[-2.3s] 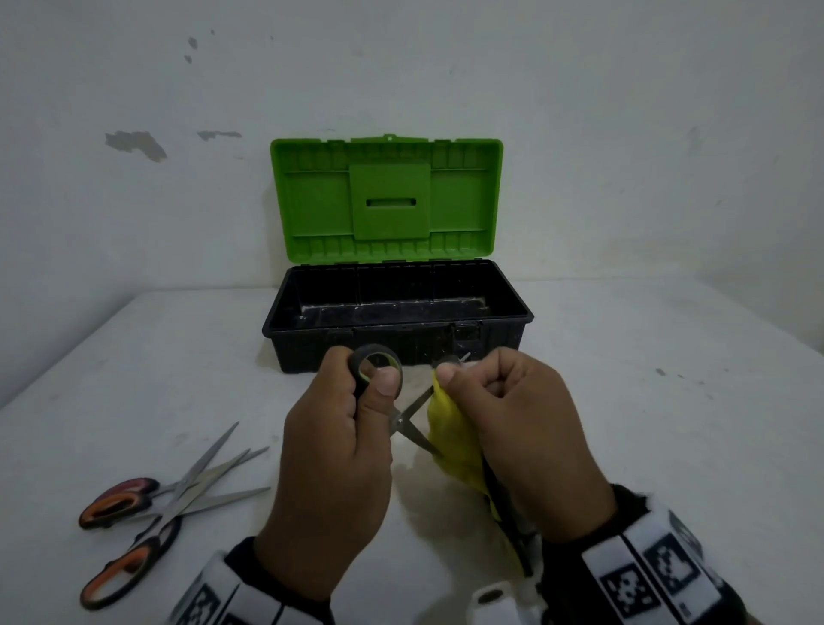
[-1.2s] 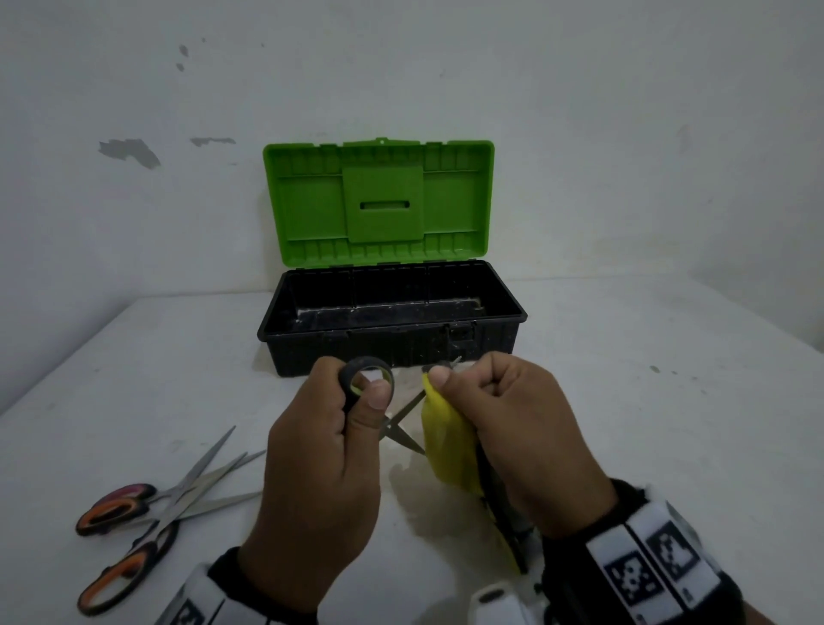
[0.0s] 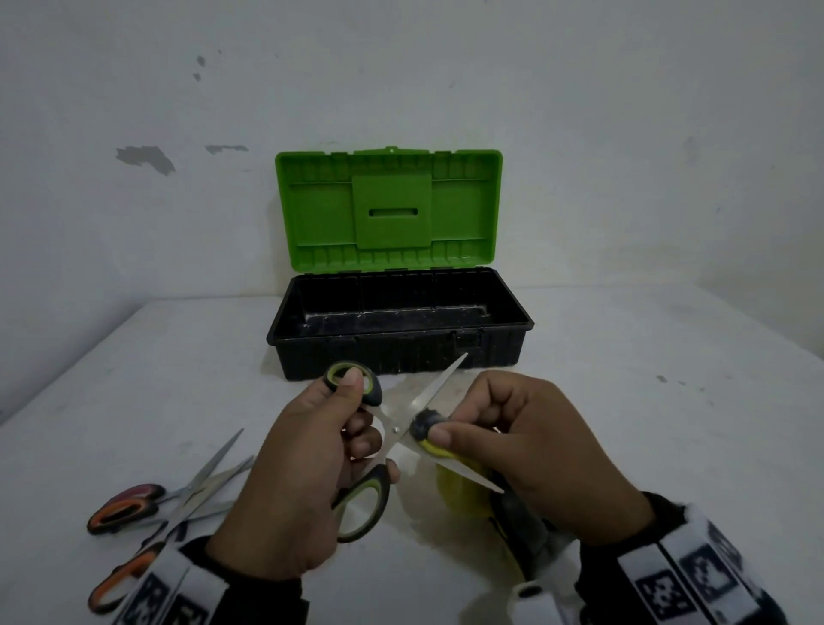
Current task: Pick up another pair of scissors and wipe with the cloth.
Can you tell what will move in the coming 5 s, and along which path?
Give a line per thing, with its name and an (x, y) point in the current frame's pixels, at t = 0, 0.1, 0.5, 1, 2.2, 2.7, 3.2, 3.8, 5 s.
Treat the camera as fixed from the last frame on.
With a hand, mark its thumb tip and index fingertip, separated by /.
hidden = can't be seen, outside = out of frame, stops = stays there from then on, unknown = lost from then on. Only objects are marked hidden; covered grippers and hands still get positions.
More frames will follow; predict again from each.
black and green handled scissors: (395, 430) (404, 434) (407, 440) (405, 440) (397, 444) (399, 443) (394, 453) (385, 415) (408, 402)
yellow and grey cloth: (476, 492) (474, 491) (478, 462) (470, 467) (468, 455) (488, 456) (484, 463) (504, 455) (471, 491)
left hand: (360, 371)/(381, 388) (368, 373)/(389, 390) (372, 381)/(393, 400) (370, 383)/(392, 400) (365, 384)/(385, 401) (369, 383)/(390, 404) (366, 385)/(386, 411) (355, 358)/(369, 374) (427, 410)/(399, 422)
right hand: (432, 434)/(458, 434) (427, 430)/(451, 433) (448, 396)/(470, 414) (436, 403)/(456, 418) (444, 396)/(465, 412) (458, 376)/(484, 396) (460, 383)/(481, 403) (500, 363)/(516, 371) (459, 409)/(453, 400)

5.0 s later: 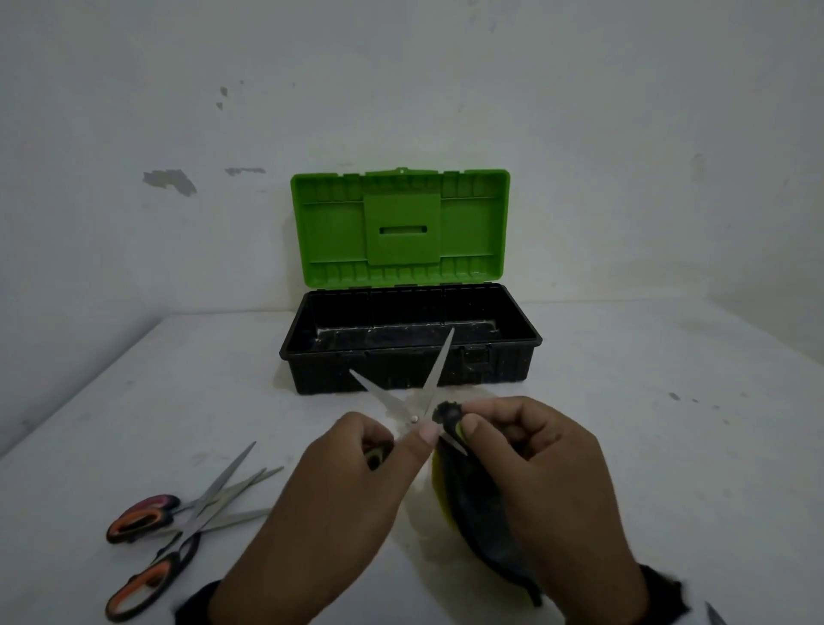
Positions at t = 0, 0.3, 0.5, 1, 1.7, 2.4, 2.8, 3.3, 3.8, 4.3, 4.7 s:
black and green handled scissors: (415, 417) (410, 412) (402, 415) (417, 425) (421, 430) (418, 434) (408, 437) (404, 443) (414, 441) (411, 445) (411, 431)
yellow and grey cloth: (476, 506) (480, 515) (520, 493) (484, 512) (466, 506) (476, 513) (489, 496) (483, 501) (493, 470) (496, 480) (479, 492)
left hand: (432, 426)/(406, 436) (450, 432)/(404, 435) (449, 446)/(390, 431) (471, 475)/(405, 448) (475, 481)/(402, 456) (476, 483)/(397, 462) (471, 477)/(391, 459) (461, 483)/(384, 467) (472, 484)/(389, 472) (467, 490)/(387, 471) (462, 462)/(388, 454)
right hand: (465, 424)/(458, 416) (485, 425)/(462, 422) (520, 415)/(511, 382) (442, 417)/(437, 405) (432, 418)/(446, 433) (431, 417)/(448, 436) (448, 391)/(466, 409) (440, 402)/(455, 420) (471, 373)/(485, 397) (471, 374)/(487, 399) (445, 398)/(459, 413)

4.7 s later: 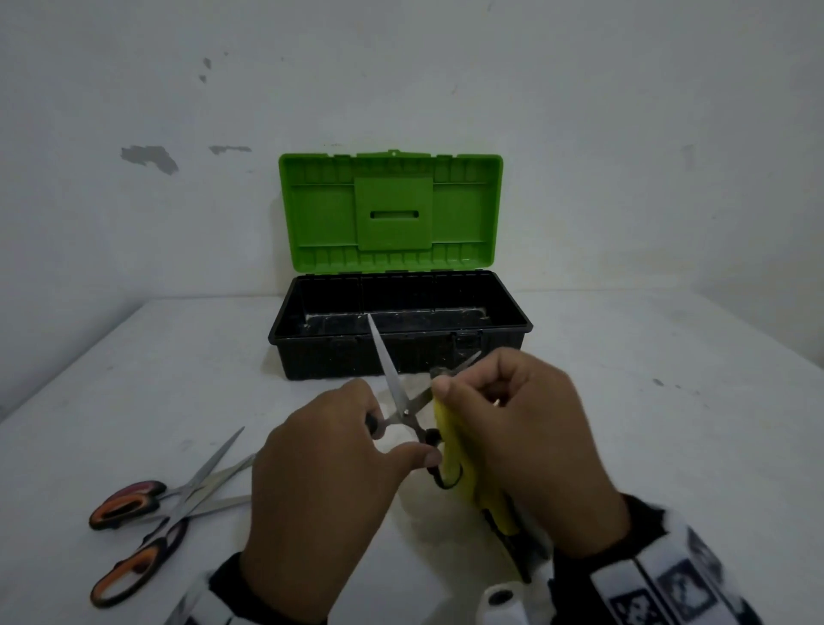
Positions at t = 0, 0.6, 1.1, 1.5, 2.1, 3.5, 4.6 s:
yellow and grey cloth: (474, 473) (466, 452) (473, 467) (479, 458) (501, 499) (494, 494) (490, 494)
left hand: (457, 444)/(383, 437) (446, 473)/(381, 437) (448, 469)/(381, 437) (457, 477)/(384, 444) (460, 467)/(385, 443) (460, 481)/(378, 469) (440, 436)/(379, 424)
right hand: (440, 381)/(454, 396) (453, 360)/(460, 383) (446, 367)/(454, 394) (457, 359)/(468, 388) (446, 407)/(461, 409) (441, 391)/(464, 410) (454, 411)/(464, 438)

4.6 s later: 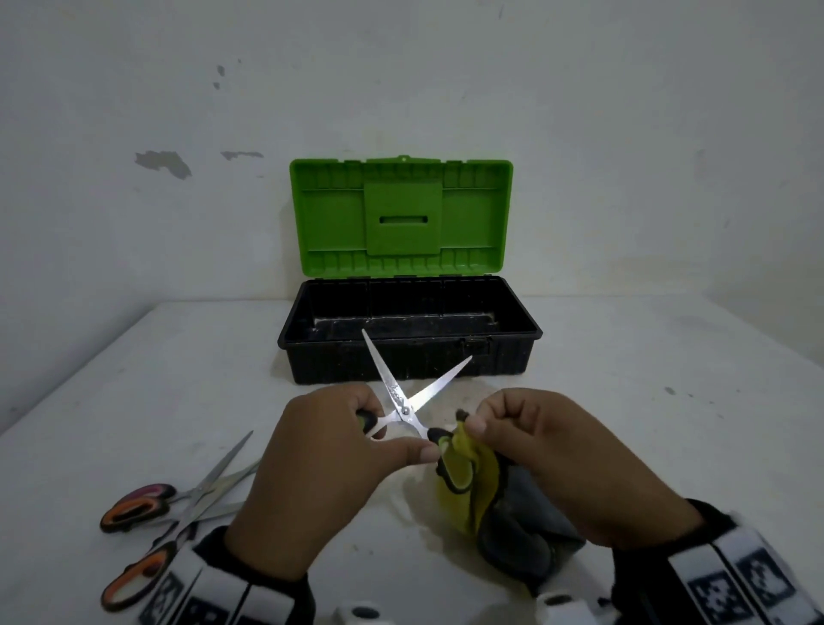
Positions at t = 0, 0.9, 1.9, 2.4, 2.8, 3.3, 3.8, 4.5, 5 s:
black and green handled scissors: (406, 411) (401, 385) (408, 413) (408, 409) (412, 406) (415, 419) (411, 426) (410, 429) (400, 416)
yellow and grey cloth: (502, 505) (474, 514) (469, 503) (465, 492) (461, 489) (460, 480) (465, 483) (468, 488) (500, 467)
left hand: (451, 445)/(390, 432) (338, 356)/(391, 367) (381, 362)/(413, 390) (371, 357)/(404, 384) (382, 351)/(414, 387) (376, 362)/(404, 400) (363, 367)/(396, 402) (363, 367)/(391, 408) (367, 362)/(382, 406)
right hand: (465, 420)/(475, 447) (447, 444)/(459, 462) (415, 424)/(431, 435) (414, 413)/(433, 427) (424, 412)/(430, 414) (437, 372)/(452, 388) (436, 379)/(454, 397) (438, 383)/(455, 404) (476, 357)/(484, 373)

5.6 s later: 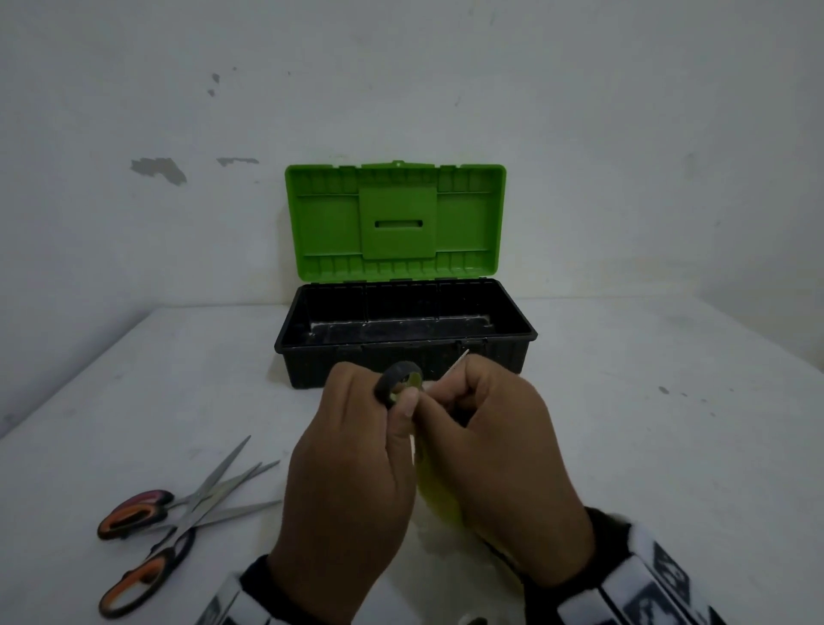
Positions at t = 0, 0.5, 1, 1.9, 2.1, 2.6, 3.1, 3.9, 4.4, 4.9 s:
black and green handled scissors: (404, 390) (409, 403) (408, 411) (381, 421) (387, 422) (387, 430) (387, 433) (417, 468) (396, 431) (413, 430)
yellow and grey cloth: (443, 494) (467, 471) (480, 468) (447, 493) (460, 491) (479, 491) (472, 502) (459, 431) (463, 492) (478, 484)
left hand: (402, 388)/(397, 405) (407, 397)/(401, 402) (406, 405)/(401, 412) (334, 367)/(369, 394) (342, 367)/(377, 397) (349, 374)/(374, 417) (358, 377)/(383, 422) (393, 397)/(396, 447) (392, 378)/(390, 432) (402, 362)/(396, 408)
right hand: (407, 393)/(423, 407) (438, 368)/(454, 386) (449, 355)/(467, 376) (392, 415)/(413, 411) (408, 395)/(426, 402) (432, 382)/(450, 395) (418, 403)/(436, 416) (459, 332)/(468, 357) (428, 445)/(426, 424) (436, 422)/(427, 422)

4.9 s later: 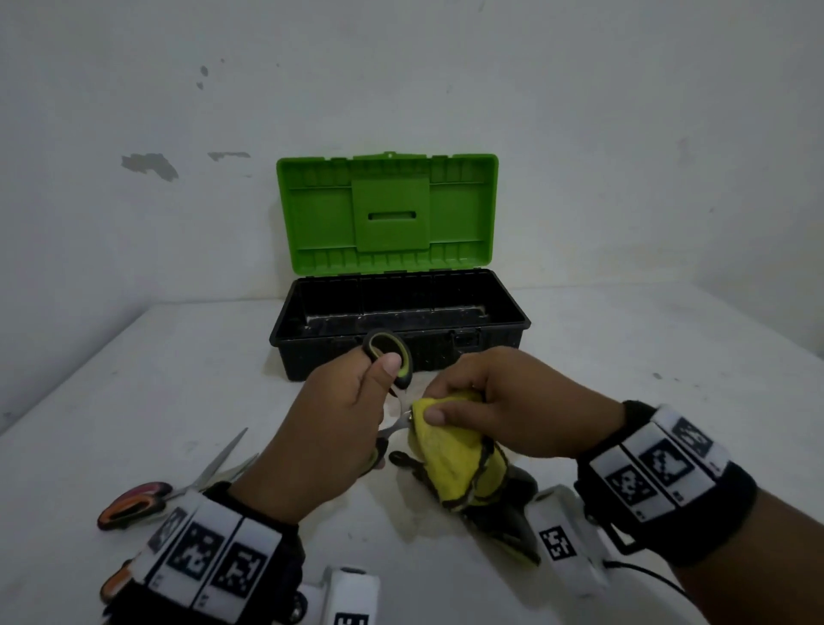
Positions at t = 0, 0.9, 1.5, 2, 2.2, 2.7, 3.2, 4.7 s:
black and green handled scissors: (403, 416) (374, 367) (367, 374) (331, 351) (318, 345) (344, 338) (391, 343) hidden
yellow and grey cloth: (466, 466) (443, 429) (419, 454) (483, 457) (520, 448) (533, 455) (520, 416) (520, 416)
left hand: (391, 349)/(386, 395) (338, 313)/(345, 359) (324, 318)/(345, 355) (279, 311)/(315, 339) (259, 314)/(293, 339) (293, 326)/(312, 327) (344, 347)/(357, 345) unknown
right hand: (426, 408)/(418, 408) (449, 340)/(427, 360) (388, 376)/(407, 413) (457, 368)/(492, 398) (504, 354)/(519, 374) (500, 392)/(499, 384) (409, 375)/(401, 405) unknown

